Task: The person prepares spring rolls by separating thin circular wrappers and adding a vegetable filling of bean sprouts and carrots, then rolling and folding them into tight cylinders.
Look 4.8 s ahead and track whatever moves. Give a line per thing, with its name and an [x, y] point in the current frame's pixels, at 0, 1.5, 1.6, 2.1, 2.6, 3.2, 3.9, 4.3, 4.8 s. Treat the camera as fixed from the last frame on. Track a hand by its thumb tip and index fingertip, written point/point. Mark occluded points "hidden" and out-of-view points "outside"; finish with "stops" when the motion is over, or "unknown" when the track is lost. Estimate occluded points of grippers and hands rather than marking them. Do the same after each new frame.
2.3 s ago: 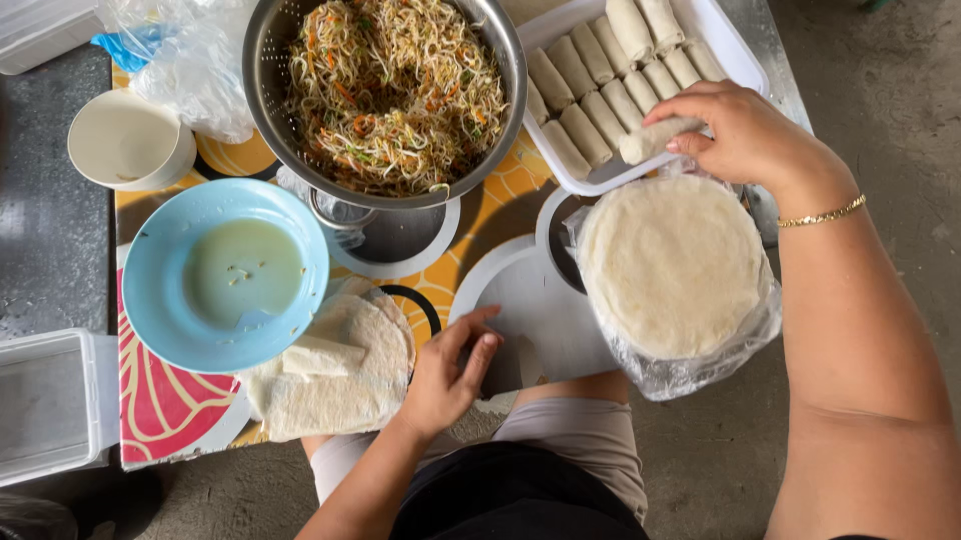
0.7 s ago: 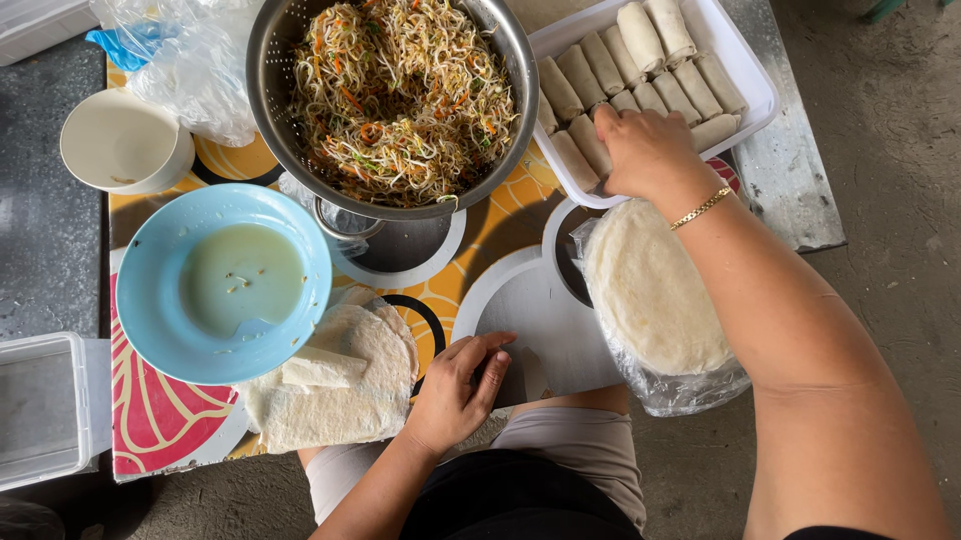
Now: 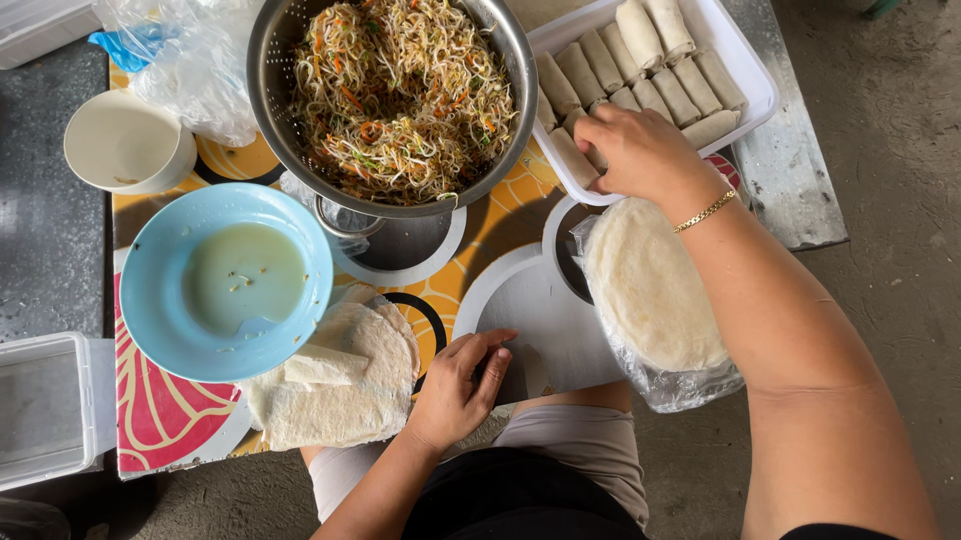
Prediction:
thin round wrapper: [653, 289] [653, 289] [653, 289] [711, 289] [860, 361] [566, 315] [504, 364] [503, 367] [492, 335]
left hand: [505, 351]/[510, 334] [545, 354]/[547, 335] [575, 348]/[582, 331] [649, 328]/[641, 289] [671, 363]/[663, 333] [513, 287]/[506, 285] [432, 396]/[440, 365] [458, 410]/[458, 380] [355, 397]/[357, 361]
right hand: [600, 185]/[590, 148] [636, 312]/[648, 301] [623, 322]/[641, 306] [675, 301]/[673, 297] [944, 370]/[930, 322] [631, 299]/[640, 267] [526, 434]/[520, 413] [534, 296]/[543, 284] [550, 314]/[564, 275]

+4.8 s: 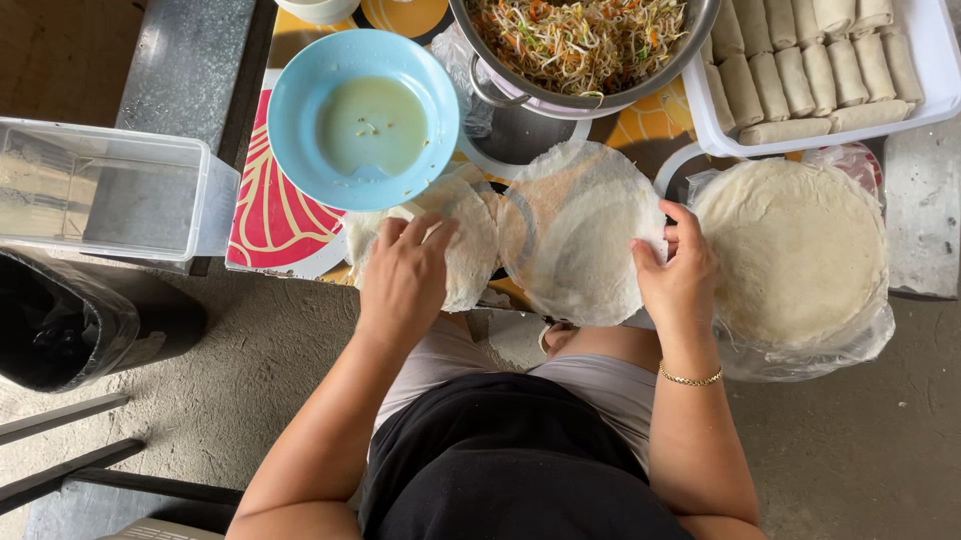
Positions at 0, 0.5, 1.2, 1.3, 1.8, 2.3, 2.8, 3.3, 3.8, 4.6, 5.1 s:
small folded wrapper strip: hidden hidden [521, 277] [559, 264] [550, 247] [526, 236] [500, 256] hidden hidden hidden hidden
torn half wrapper piece: [458, 267] [458, 267] [458, 267] [458, 267] [392, 224] [419, 222] [434, 293] [386, 300] [408, 312] [470, 384] [455, 388]
left hand: [439, 250]/[451, 217] [479, 250]/[477, 234] [459, 273]/[458, 249] [404, 248]/[373, 220] [412, 252]/[416, 237] [427, 267]/[421, 258] [454, 311]/[407, 233] [361, 261]/[411, 242] [365, 263]/[419, 269] [510, 336]/[526, 320] [466, 390]/[460, 412]
right hand: [632, 243]/[662, 205] [568, 280]/[589, 242] [577, 271]/[572, 262] [596, 254]/[591, 244] [549, 245]/[543, 237] [508, 235]/[497, 205] [476, 278]/[473, 261] [434, 231]/[433, 175] [466, 238]/[452, 239] [483, 387]/[463, 301] [474, 390]/[493, 385]

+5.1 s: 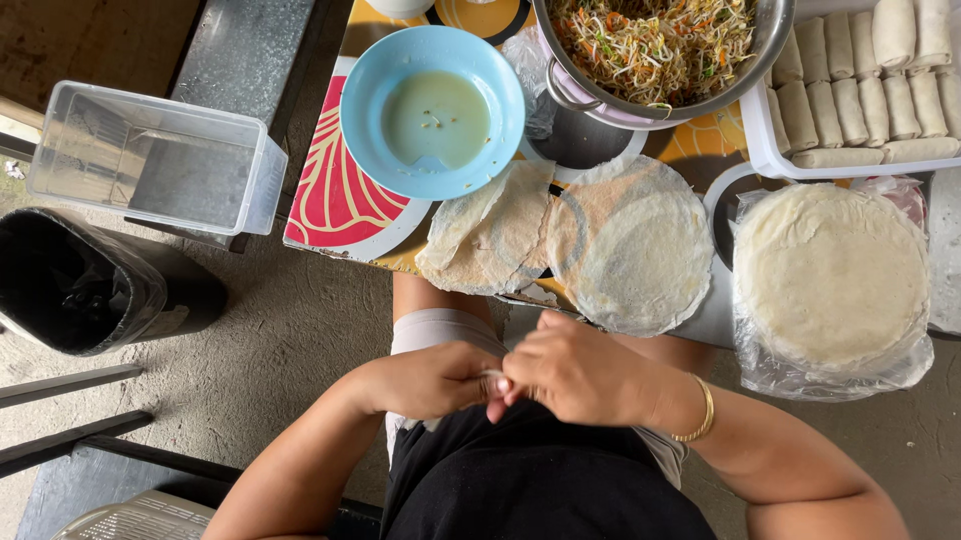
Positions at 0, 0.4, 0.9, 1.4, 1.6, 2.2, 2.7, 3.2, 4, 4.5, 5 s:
torn half wrapper piece: [493, 386] [441, 309] [489, 305] [577, 303] [584, 312] [645, 246] stops
handful of bean sprout filling: hidden hidden hidden hidden hidden hidden hidden [623, 52] [630, 48] [619, 31] [638, 5]
left hand: [499, 388]/[490, 410] [396, 256]/[442, 238] [446, 251]/[497, 220] [554, 309]/[557, 269] [560, 282]/[565, 264] [577, 234]/[591, 206] [584, 325]/[625, 309] [581, 322]/[605, 299] [577, 320]/[596, 301] stops
right hand: [510, 389]/[529, 386] [492, 225]/[513, 181] [498, 288]/[497, 259] [546, 305]/[565, 295] [583, 309]/[585, 298] [677, 250]/[702, 216] [689, 143]/[698, 130] [620, 70]/[624, 35] [631, 73]/[632, 36] [606, 59]/outside [618, 29]/outside

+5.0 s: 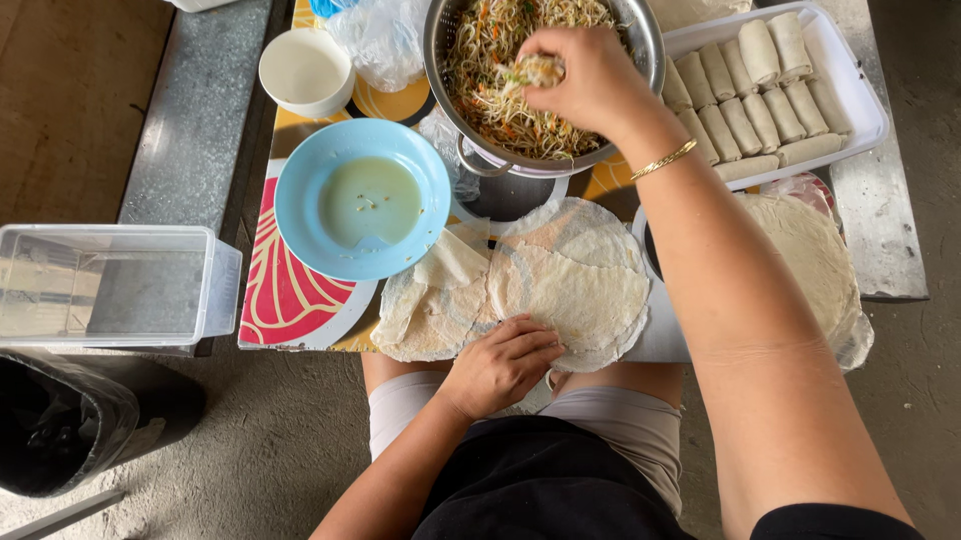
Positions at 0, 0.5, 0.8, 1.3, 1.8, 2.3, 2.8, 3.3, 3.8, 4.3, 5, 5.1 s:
handful of bean sprout filling: [535, 72] [579, 38] [598, 193] [565, 286] [568, 302] [579, 292] [579, 291] [585, 283] [587, 298] stops
left hand: [545, 366]/[561, 346] [549, 377]/[557, 344] [525, 344]/[522, 320] [557, 319]/[560, 247] [561, 330]/[574, 269] [563, 297]/[569, 256] [538, 297]/[550, 274] [572, 306]/[590, 282] [543, 361]/[556, 344] [539, 363]/[562, 341] [557, 345]/[566, 324] [557, 346]/[567, 329]
right hand: [522, 95]/[521, 63] [559, 57]/[578, 21] [579, 208]/[580, 187] [572, 303]/[574, 270] [576, 325]/[585, 285] [612, 290]/[604, 276] [625, 286]/[610, 269] [602, 306]/[603, 292] [610, 352]/[608, 344] [617, 285]/[616, 268] [622, 301]/[602, 282] [632, 299]/[600, 293]

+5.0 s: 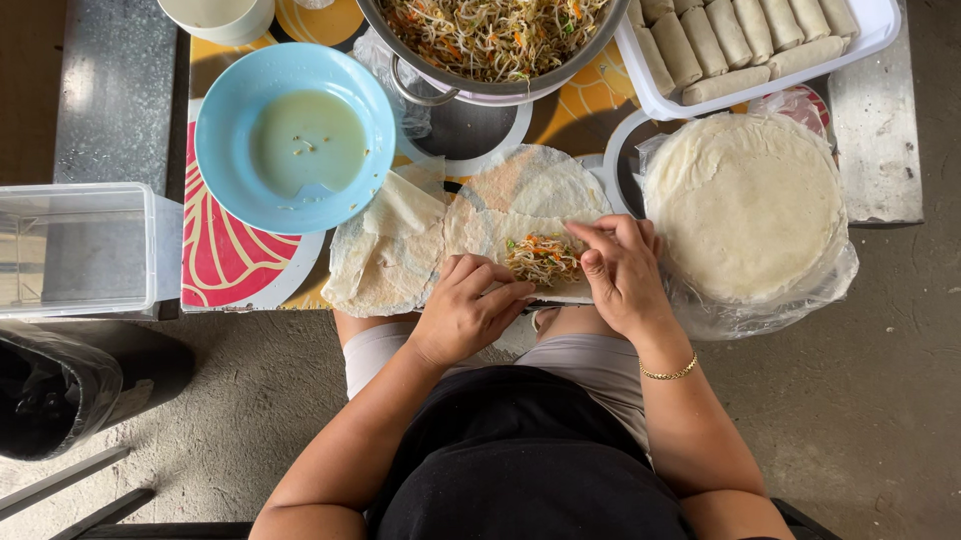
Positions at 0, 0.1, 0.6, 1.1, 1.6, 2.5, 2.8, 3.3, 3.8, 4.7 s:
thin round wrapper: [530, 225] [531, 224] [537, 227] [542, 210] [545, 217] [524, 226] [550, 224] [568, 226] [568, 227] [542, 225]
torn half wrapper piece: [526, 255] [527, 257] [552, 253] hidden hidden hidden hidden hidden hidden hidden
left hand: [521, 306]/[529, 284] [522, 307]/[530, 289] [521, 254]/[517, 247] [511, 216]/[507, 204] [530, 180]/[555, 187] [468, 289]/[465, 273] [497, 293]/[517, 270] [556, 301]/[565, 251] [563, 290]/[568, 252] [529, 297]/[555, 238]
right hand: [588, 256]/[571, 234] [597, 254]/[568, 247] [581, 258]/[592, 248] [522, 257]/[528, 228] [511, 273]/[514, 244] [505, 276]/[515, 264] [525, 281]/[523, 267] [572, 285]/[592, 222] [595, 273]/[596, 267] [555, 287]/[559, 279]

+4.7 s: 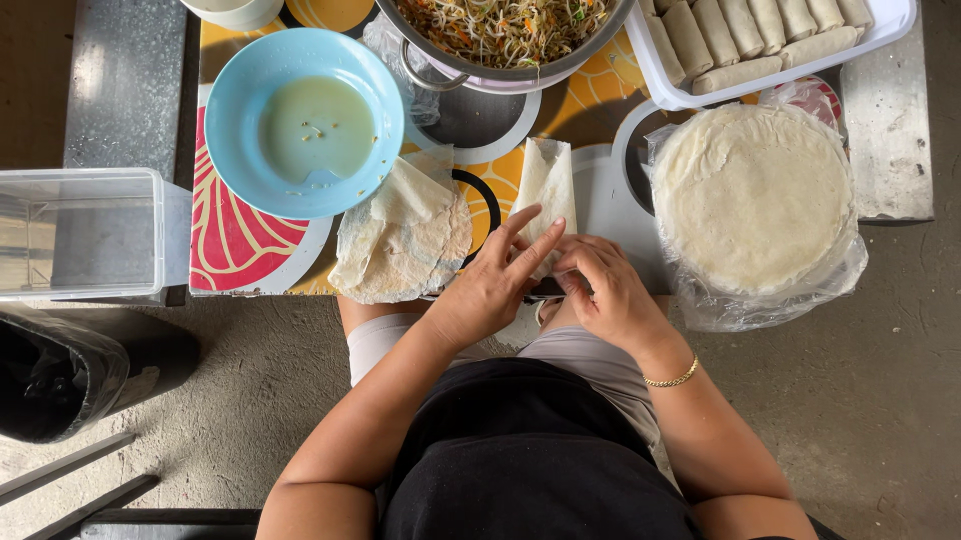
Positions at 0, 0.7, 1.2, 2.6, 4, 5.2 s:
thin round wrapper: [547, 207] [548, 212] [549, 221] [542, 221] hidden [536, 230]
left hand: [531, 283]/[560, 223] [542, 234]/[549, 211] [537, 261]/[542, 219] [535, 248]/[545, 211] [527, 267]/[536, 224] [518, 238]/[516, 214]
right hand: [559, 274]/[563, 266] [564, 240]/[561, 225] [552, 264]/[563, 227] [512, 109]/[518, 69] [530, 275]/[503, 193] [546, 240]/[556, 221]

